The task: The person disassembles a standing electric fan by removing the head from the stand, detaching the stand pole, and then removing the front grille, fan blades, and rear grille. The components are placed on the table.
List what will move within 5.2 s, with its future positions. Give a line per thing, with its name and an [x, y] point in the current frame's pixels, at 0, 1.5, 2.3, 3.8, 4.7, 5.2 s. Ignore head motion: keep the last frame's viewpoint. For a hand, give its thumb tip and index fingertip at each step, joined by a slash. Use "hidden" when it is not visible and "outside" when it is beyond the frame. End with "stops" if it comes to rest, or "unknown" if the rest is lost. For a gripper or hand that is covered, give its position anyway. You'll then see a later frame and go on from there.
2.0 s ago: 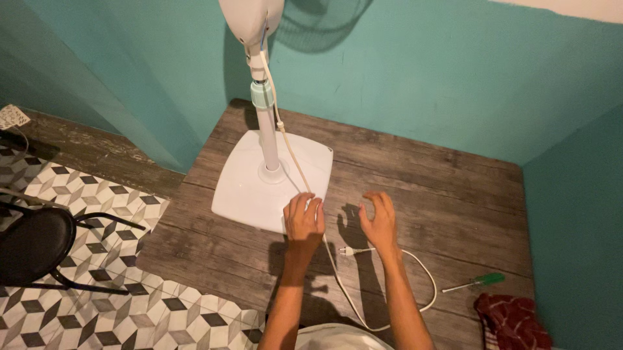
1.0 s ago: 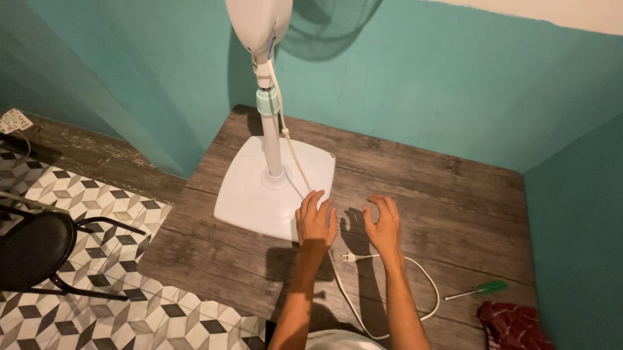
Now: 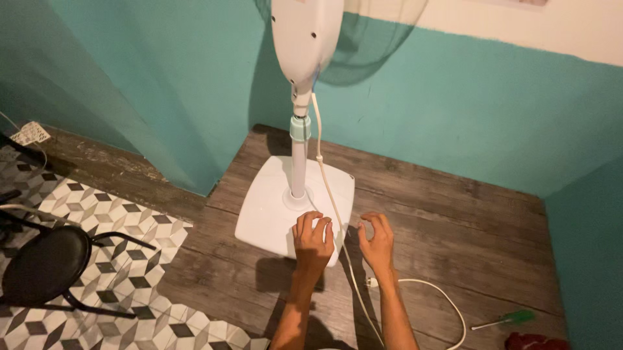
white fan head with grille and neck housing: [306, 24] [306, 24] [306, 24] [306, 24] [306, 24] outside
left hand: [330, 226]/[329, 220] [316, 188]/[316, 183] [308, 180]/[308, 177] [304, 167]/[303, 161] [311, 119]/[301, 108] [309, 119]/[307, 108]
right hand: [362, 224]/[364, 217] [343, 183]/[345, 179] [355, 170]/[356, 168] [338, 135]/[338, 132] [318, 92]/[340, 77] [313, 74]/[354, 53]

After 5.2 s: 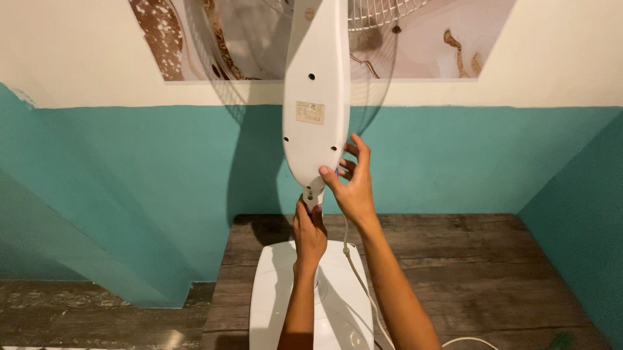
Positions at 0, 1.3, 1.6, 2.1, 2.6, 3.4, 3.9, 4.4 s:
white fan head with grille and neck housing: [318, 53] [317, 47] [323, 47] [318, 45] [324, 41] [319, 37] [317, 35] [327, 31]
right hand: [321, 167]/[354, 134] [309, 143]/[338, 104] [314, 143]/[341, 104] [305, 142]/[340, 104] [308, 135]/[349, 98] [303, 131]/[340, 93] [303, 130]/[339, 92] [311, 124]/[352, 86]

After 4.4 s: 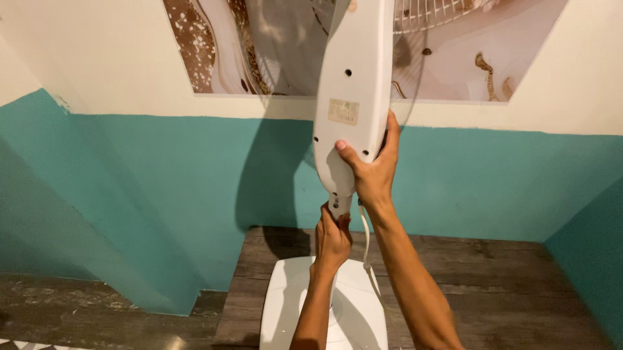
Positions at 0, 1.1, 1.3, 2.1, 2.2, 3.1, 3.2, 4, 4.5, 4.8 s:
white fan head with grille and neck housing: [357, 51] [460, 66] [486, 81] [525, 206] [538, 215] [568, 313] [568, 327] outside outside outside
left hand: [344, 214]/[338, 204] [417, 243]/[380, 189] [435, 261]/[392, 207] [439, 330]/[408, 279] [438, 335]/[411, 283] outside/[397, 343] outside/[393, 344] outside/[397, 340] outside/[411, 338] outside/[416, 343]
right hand: [336, 143]/[380, 105] [411, 203]/[457, 158] [421, 227]/[463, 184] [519, 226]/[526, 201] [526, 228]/[508, 214] [551, 332]/[544, 311] [554, 346]/[547, 324] outside/[524, 345] outside/[501, 345] outside/[496, 345]

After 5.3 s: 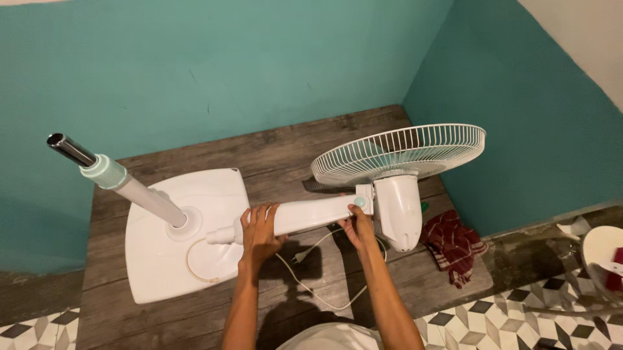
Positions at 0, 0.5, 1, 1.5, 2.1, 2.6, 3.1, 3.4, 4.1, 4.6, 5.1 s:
white fan head with grille and neck housing: [364, 197] [366, 208] [364, 209] [362, 210] [359, 212] [356, 211] [356, 211] [354, 212] [351, 211] [356, 212] [364, 206]
left hand: [286, 236]/[277, 203] [279, 242]/[279, 213] [285, 245]/[278, 214] [282, 245]/[276, 216] [275, 242]/[276, 217] [271, 247]/[275, 219] [276, 252]/[274, 221] [275, 255]/[274, 222] [271, 257]/[271, 224] [280, 247]/[273, 220] [296, 253]/[291, 221]
right hand: [349, 205]/[348, 195] [349, 215]/[344, 207] [347, 215]/[342, 206] [345, 217]/[340, 210] [343, 215]/[340, 213] [353, 221]/[351, 220] [351, 217]/[346, 220] [360, 231]/[354, 243] [375, 232]/[386, 230] [381, 230]/[390, 227] [391, 219]/[394, 219]

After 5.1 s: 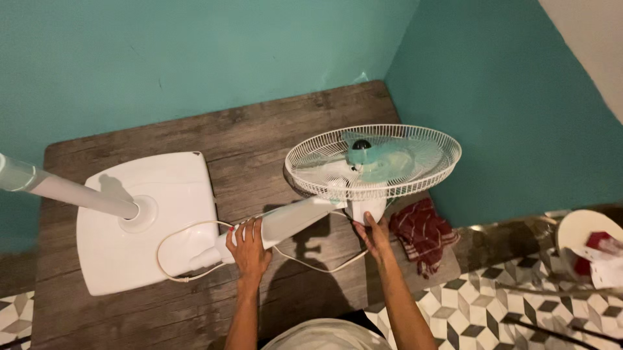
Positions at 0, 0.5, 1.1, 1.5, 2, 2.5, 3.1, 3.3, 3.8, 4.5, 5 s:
white fan head with grille and neck housing: [341, 195] [343, 194] [340, 195] [341, 196] [350, 185] stops
white stand pole with mint collar: [54, 188] [54, 188] [54, 188] [54, 188] [54, 188] [54, 188] [54, 188] [54, 188] [54, 188] [54, 188] [63, 180]
left hand: [266, 250]/[259, 219] [278, 250]/[268, 222] [279, 253]/[268, 224] [291, 252]/[272, 224] [294, 246]/[281, 232] [246, 258]/[240, 253] [180, 266]/[174, 263] [159, 262]/[153, 259] [122, 244]/[114, 243] [108, 221]/[87, 212] [124, 206]/[83, 198]
right hand: [366, 212]/[370, 209] [372, 210]/[380, 207] [401, 192]/[402, 188] [382, 195]/[378, 186] [336, 220]/[335, 210] [281, 234]/[279, 224] [208, 238]/[206, 233] [183, 237]/[183, 231] [150, 221]/[149, 215] [99, 205]/[102, 182] [81, 196]/[92, 174]

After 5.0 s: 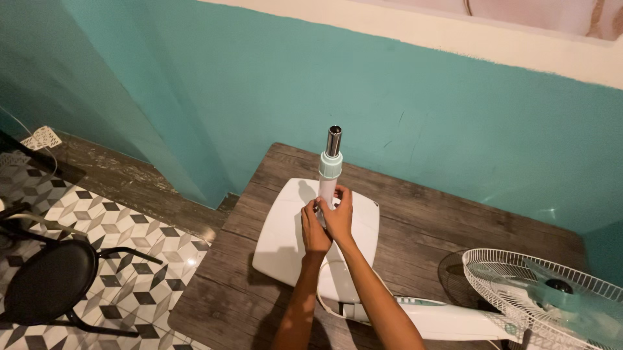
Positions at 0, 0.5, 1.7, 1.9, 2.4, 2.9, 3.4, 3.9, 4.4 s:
white stand pole with mint collar: [328, 184] [327, 184] [330, 178] [330, 171] [365, 188] [390, 231] [425, 281] [437, 284] [436, 252]
left hand: [332, 222]/[315, 200] [330, 223]/[314, 205] [327, 225]/[316, 210] [334, 216]/[322, 203] [344, 253]/[336, 236] [358, 308]/[351, 288] [376, 343]/[371, 318] outside/[396, 335] [411, 319]/[400, 296]
right hand: [319, 199]/[333, 188] [316, 196]/[330, 184] [323, 194]/[330, 174] [325, 187]/[331, 169] [352, 208]/[360, 193] [375, 248]/[381, 238] [406, 291]/[413, 278] [418, 297]/[422, 284] [421, 266]/[431, 254]

